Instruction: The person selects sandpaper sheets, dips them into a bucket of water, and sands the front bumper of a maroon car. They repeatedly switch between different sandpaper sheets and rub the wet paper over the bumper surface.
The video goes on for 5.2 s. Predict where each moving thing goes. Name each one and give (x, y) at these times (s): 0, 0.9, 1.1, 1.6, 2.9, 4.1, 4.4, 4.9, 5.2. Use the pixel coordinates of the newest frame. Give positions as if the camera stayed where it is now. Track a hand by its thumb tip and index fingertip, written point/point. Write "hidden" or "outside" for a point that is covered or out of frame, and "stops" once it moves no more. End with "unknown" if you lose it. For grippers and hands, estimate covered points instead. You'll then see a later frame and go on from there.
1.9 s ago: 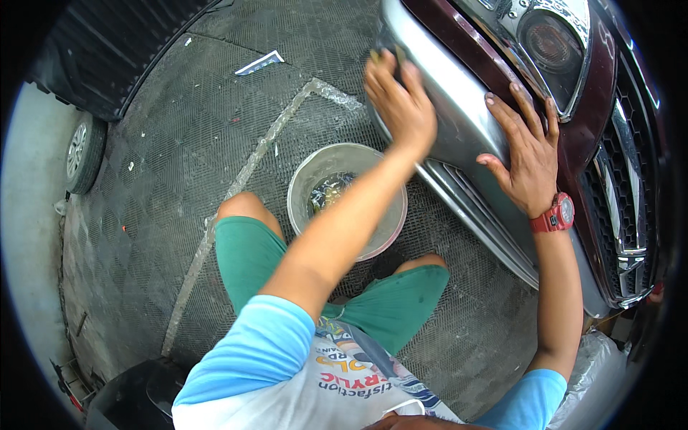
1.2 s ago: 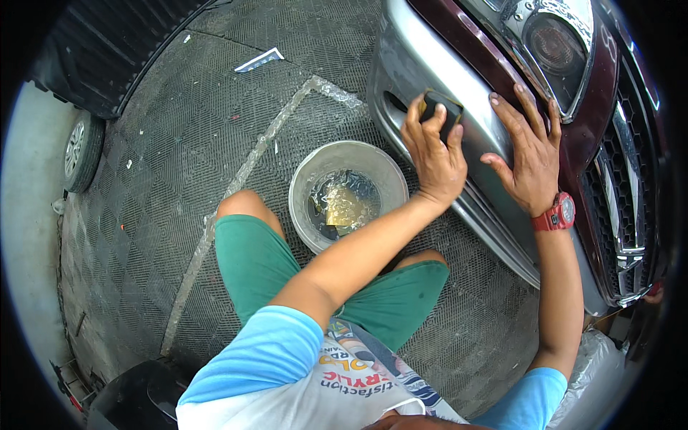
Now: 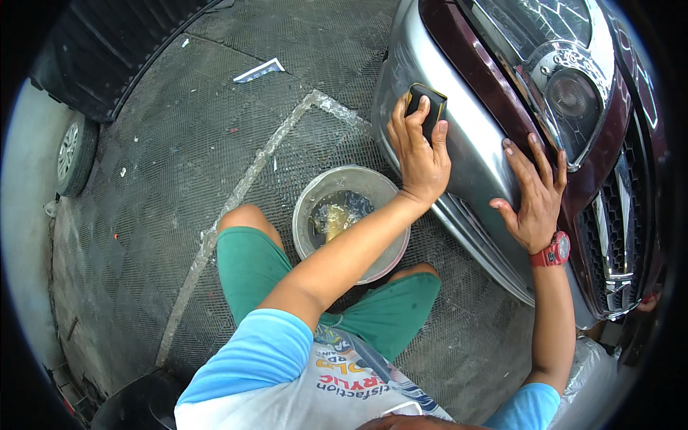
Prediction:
black sanding block: (426, 112) (405, 108) (379, 62) (398, 88) (414, 118) (337, 223) (358, 236) (356, 235) (350, 233)
folded gray and yellow sandpaper sheet: (428, 104) (405, 101) (383, 56) (398, 80) (416, 109) (398, 210) (372, 219) (372, 220) (365, 222)
left hand: (443, 121)/(423, 96) (422, 112)/(401, 91) (386, 60)/(379, 58) (415, 88)/(395, 72) (433, 118)/(412, 96) (333, 205)/(345, 195) (353, 204)/(375, 207) (353, 204)/(370, 210) (349, 207)/(362, 206)
right hand: (487, 201)/(508, 146) (493, 205)/(515, 155) (491, 200)/(512, 152) (494, 202)/(515, 157) (490, 203)/(511, 158) (424, 214)/(421, 203) (389, 222)/(391, 205) (408, 212)/(396, 204) (376, 219)/(384, 200)

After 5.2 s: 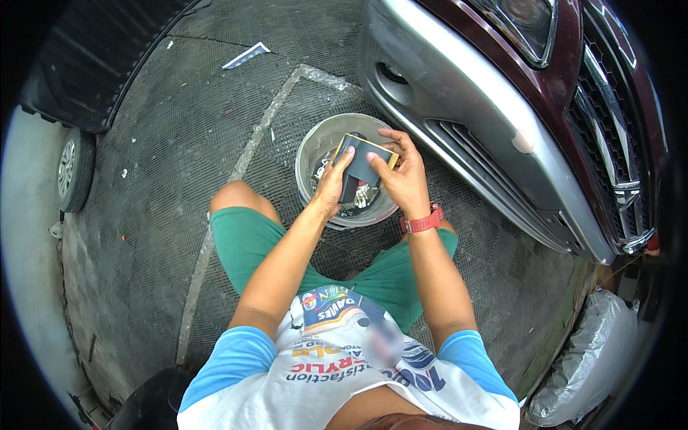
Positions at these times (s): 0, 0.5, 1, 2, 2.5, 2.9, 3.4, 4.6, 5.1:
black sanding block: (353, 174) (347, 165) (353, 174) (373, 161) (361, 32) (424, 47) (391, 26) (369, 16) (356, 11)
folded gray and yellow sandpaper sheet: (365, 158) (354, 142) (362, 154) (382, 143) (369, 26) (431, 45) (398, 16) (372, 5) (359, 3)
left hand: (348, 145)/(361, 148) (335, 138)/(363, 144) (364, 151)/(357, 148) (384, 148)/(379, 136) (381, 32)/(360, 15) (433, 55)/(431, 30) (412, 31)/(400, 10) (390, 13)/(371, 7) (372, 6)/(357, 6)
right hand: (375, 149)/(381, 133) (370, 139)/(376, 129) (374, 158)/(363, 157) (445, 22)/(424, 6) (488, 133)/(492, 82) (488, 127)/(490, 83) stops

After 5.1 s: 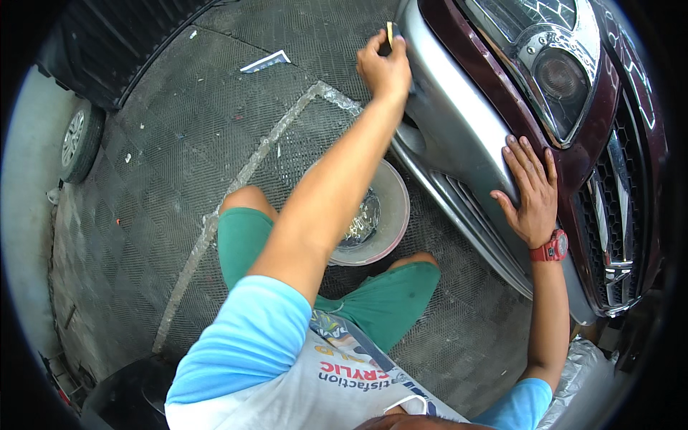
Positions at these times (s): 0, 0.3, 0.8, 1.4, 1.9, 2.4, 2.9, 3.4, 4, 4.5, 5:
black sanding block: (386, 45) (386, 43) (389, 47) (438, 111) (401, 66) (401, 68) (427, 97) (423, 100) (412, 175) (350, 197) (375, 186)
folded gray and yellow sandpaper sheet: (391, 37) (393, 34) (392, 37) (445, 101) (404, 58) (404, 61) (430, 87) (429, 91) (418, 172) (354, 194) (381, 187)
left hand: (404, 43)/(388, 38) (407, 42)/(392, 36) (396, 44)/(385, 38) (446, 103)/(426, 80) (423, 77)/(404, 61) (422, 81)/(399, 65) (440, 93)/(414, 78) (435, 89)/(417, 76) (420, 186)/(407, 161) (345, 219)/(348, 203) (374, 190)/(374, 175)

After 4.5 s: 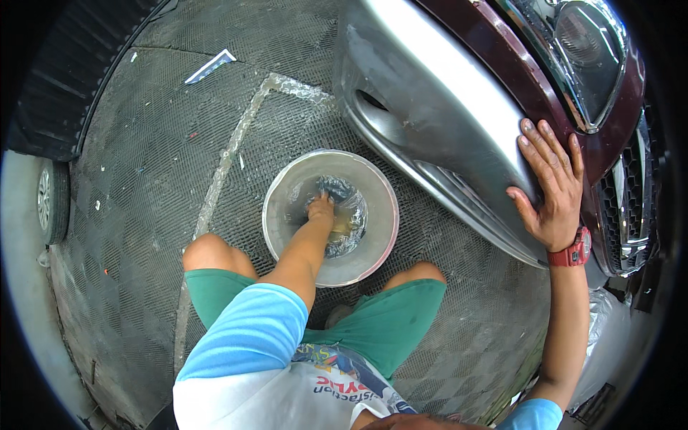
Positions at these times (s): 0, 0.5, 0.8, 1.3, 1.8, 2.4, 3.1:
black sanding block: (331, 193) (354, 192) (335, 29) (361, 45) (345, 27) (385, 57) (375, 60)
folded gray and yellow sandpaper sheet: (334, 189) (361, 192) (343, 16) (364, 35) (348, 16) (392, 43) (379, 45)
left hand: (330, 218)/(330, 201) (353, 198)/(350, 179) (356, 23)/(326, 11) (383, 38)/(356, 32) (360, 18)/(343, 16) (405, 53)/(371, 28) (397, 57)/(361, 35)
right hand: (510, 185)/(522, 139) (512, 178)/(519, 135) (506, 172)/(513, 127) (511, 175)/(519, 133) stops

